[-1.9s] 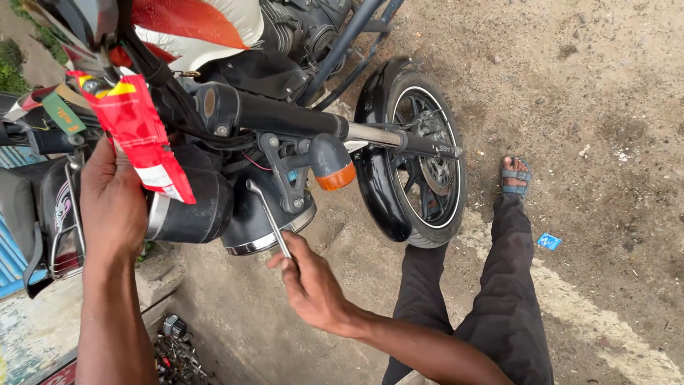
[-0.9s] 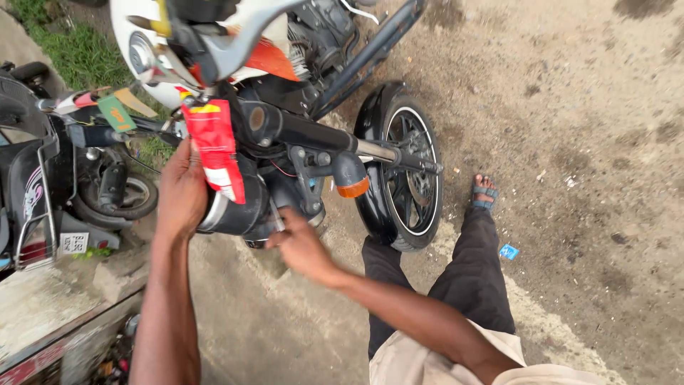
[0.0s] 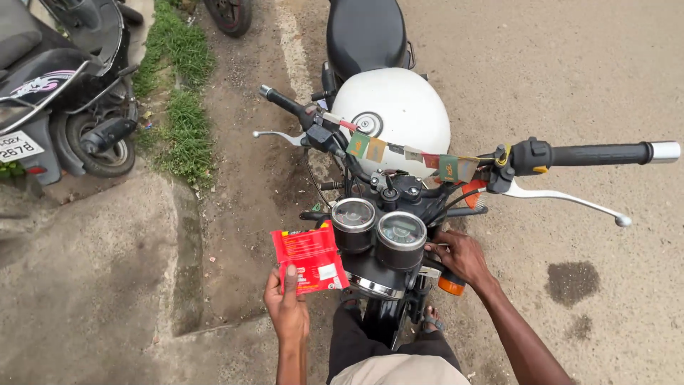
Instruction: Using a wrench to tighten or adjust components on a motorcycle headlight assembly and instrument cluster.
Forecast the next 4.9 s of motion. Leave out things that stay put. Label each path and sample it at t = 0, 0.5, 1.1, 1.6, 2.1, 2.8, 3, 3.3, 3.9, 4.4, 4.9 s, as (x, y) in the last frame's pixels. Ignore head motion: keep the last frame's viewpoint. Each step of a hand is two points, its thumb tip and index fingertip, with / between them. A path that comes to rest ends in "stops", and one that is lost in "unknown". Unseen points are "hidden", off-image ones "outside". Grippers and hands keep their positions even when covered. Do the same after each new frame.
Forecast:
silver ring wrench: (439, 247) (436, 253) (432, 255) (417, 289) (406, 249) (405, 244) (402, 249) (390, 259) (418, 241) (384, 261) (392, 260)
red Quick Shine packet: (310, 260) (398, 72) (395, 114) (423, 87) stops
left hand: (290, 265)/(293, 267) (379, 102)/(384, 90) (398, 124)/(392, 108) (446, 215)/(429, 208) (437, 233)/(437, 206) (446, 223)/(434, 195) (444, 222)/(436, 195) (442, 224)/(433, 194) (434, 228)/(434, 194) (436, 231)/(432, 200) (436, 231)/(429, 197)
right hand: (427, 247)/(435, 244) (426, 254)/(430, 249) (431, 258)/(431, 250) (413, 276)/(408, 263) (407, 268)/(404, 254) (402, 264)/(406, 237) (400, 270)/(403, 245) (389, 266)/(390, 253) (424, 254)/(415, 257) (381, 267)/(380, 262) (391, 261)/(390, 258)

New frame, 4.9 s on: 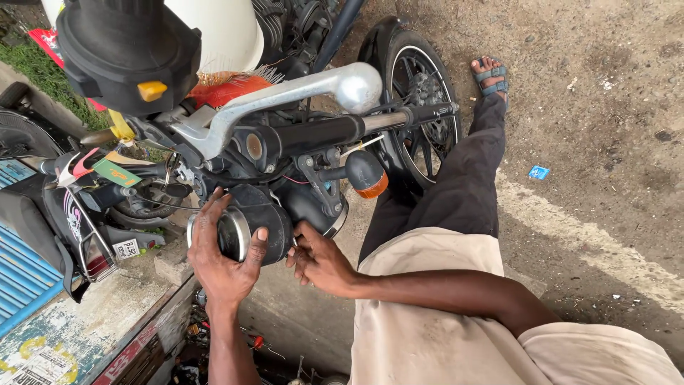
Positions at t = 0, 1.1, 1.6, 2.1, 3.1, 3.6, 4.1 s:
silver ring wrench: (295, 244) (296, 241) (301, 194) (297, 239) (292, 220) (294, 183) (306, 218)
right hand: (293, 248)/(292, 244) (301, 250)/(291, 238) (313, 201)/(317, 209) (300, 251)/(291, 248) (306, 247)/(295, 240) (310, 188)/(314, 194) (309, 221)/(304, 232)

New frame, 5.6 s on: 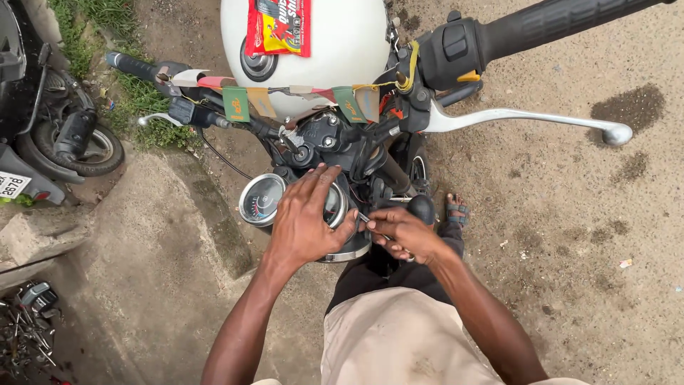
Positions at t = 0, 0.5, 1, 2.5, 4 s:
silver ring wrench: (379, 232) (353, 236) (353, 230) (379, 179) hidden
left hand: (352, 213)/(334, 166) (350, 213)/(332, 166) (355, 206)/(340, 161) (361, 194)/(344, 154) (353, 208)/(340, 167)
right hand: (369, 228)/(365, 237) (349, 236)/(351, 250) (353, 237)/(346, 235) (382, 188)/(388, 197) (335, 243)/(326, 239)

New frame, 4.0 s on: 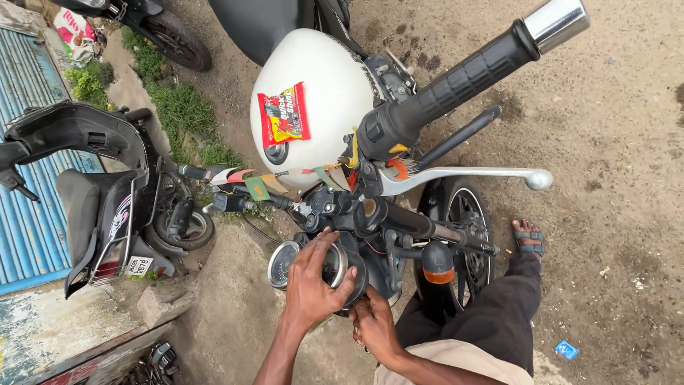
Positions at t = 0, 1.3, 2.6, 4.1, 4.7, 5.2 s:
silver ring wrench: hidden (372, 264) (375, 302) (403, 255) stops
left hand: (350, 269)/(334, 232) (357, 253)/(344, 219) (362, 249)/(348, 221) (365, 255)/(348, 229) stops
right hand: (358, 299)/(351, 296) (374, 276)/(367, 273) (367, 277)/(356, 274) (391, 253)/(390, 263) (396, 251)/(388, 254) (398, 252)/(390, 257)

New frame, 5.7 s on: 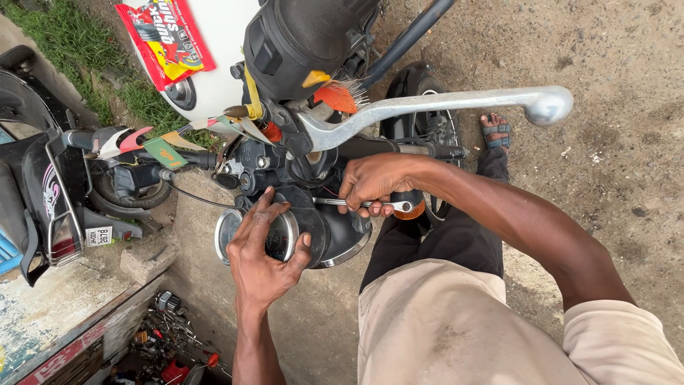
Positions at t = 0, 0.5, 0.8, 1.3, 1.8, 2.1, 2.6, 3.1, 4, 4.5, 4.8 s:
silver ring wrench: (361, 203) (383, 212) (419, 224) (428, 229) (405, 218) (420, 236) (420, 236) (386, 235) (357, 197) (331, 130) (286, 77)
motorcycle handlebar with gauges and headlight: (252, 160) (252, 160) (252, 160) (209, 171) (187, 167) (223, 101) (188, 52) (138, 40) outside outside outside
left hand: (307, 237)/(286, 205) (251, 247)/(221, 220) (256, 264)/(226, 211) (243, 258)/(212, 222) (204, 243)/(192, 208) (86, 155)/(54, 158) (107, 144)/(49, 136) (111, 153)/(36, 160) (131, 212)/(68, 180) (73, 194)/(12, 161) (67, 186)/outside
right hand: (352, 210)/(345, 214) (377, 218)/(371, 228) (417, 226)/(407, 232) (425, 232)/(416, 230) (401, 229)/(396, 216) (412, 244)/(410, 231) (412, 241)/(411, 230) (383, 243)/(380, 235) (347, 214)/(352, 185) (322, 145)/(349, 128) (280, 127)/(286, 85)

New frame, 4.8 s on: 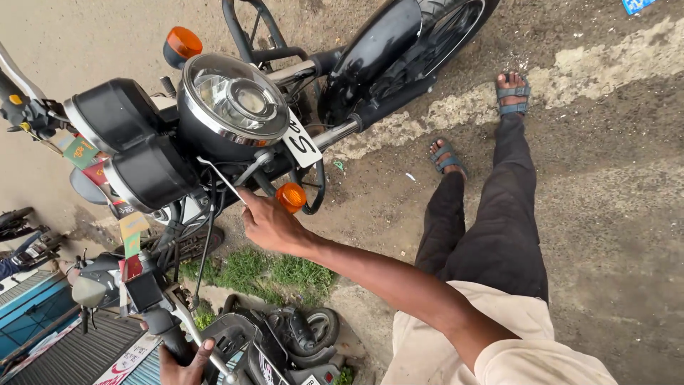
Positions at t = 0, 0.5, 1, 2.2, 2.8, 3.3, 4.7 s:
silver ring wrench: (230, 186) (228, 188) (234, 191) (232, 192) (231, 191) (241, 183) (353, 226)
motorcycle handlebar with gauges and headlight: (120, 182) (133, 185) (128, 182) (142, 169) (139, 168) (150, 166) (227, 141)
left hand: (210, 343)/(183, 341) (214, 340)/(184, 348) (211, 340)/(180, 352) (212, 332)/(181, 344) (209, 332)/(177, 340) (215, 321)/(175, 326) (229, 273)/(223, 276)
right hand: (249, 216)/(239, 191) (242, 222)/(237, 193) (250, 207)/(237, 198) (239, 203)/(244, 208) (240, 204)/(241, 200) (244, 196)/(243, 200) (364, 244)/(352, 231)

